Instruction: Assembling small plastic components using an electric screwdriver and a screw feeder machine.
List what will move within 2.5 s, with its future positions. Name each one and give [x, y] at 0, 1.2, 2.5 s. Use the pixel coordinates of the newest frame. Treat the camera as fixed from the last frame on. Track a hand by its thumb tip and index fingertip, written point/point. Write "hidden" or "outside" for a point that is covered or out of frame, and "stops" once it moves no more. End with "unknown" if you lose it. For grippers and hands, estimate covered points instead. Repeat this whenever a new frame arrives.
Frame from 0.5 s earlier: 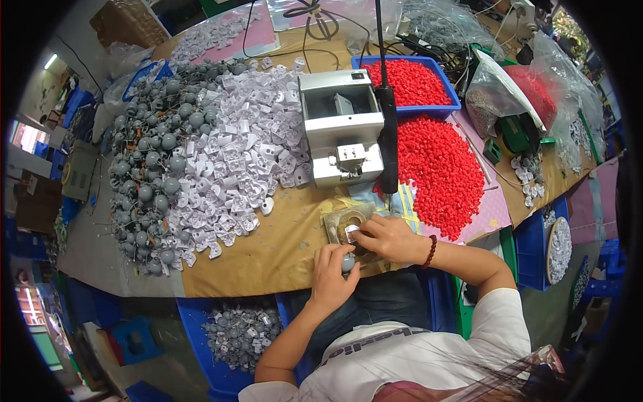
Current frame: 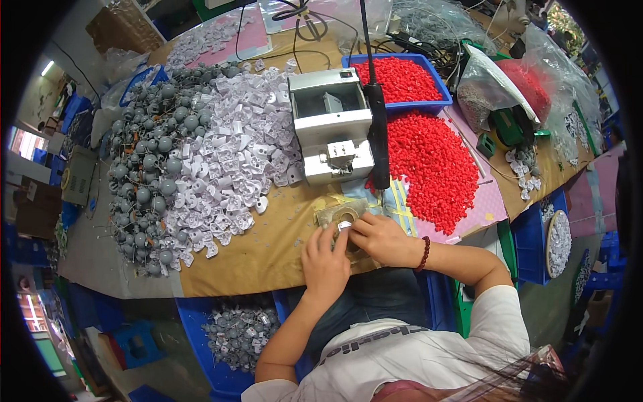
black electric screwdriver: [378, 136] [378, 136] [415, 116]
left hand: [338, 253]/[340, 231] [340, 248]/[344, 234] [345, 231]/[341, 218]
right hand: [361, 246]/[353, 237] [353, 231]/[346, 210] [392, 121]/[407, 104]

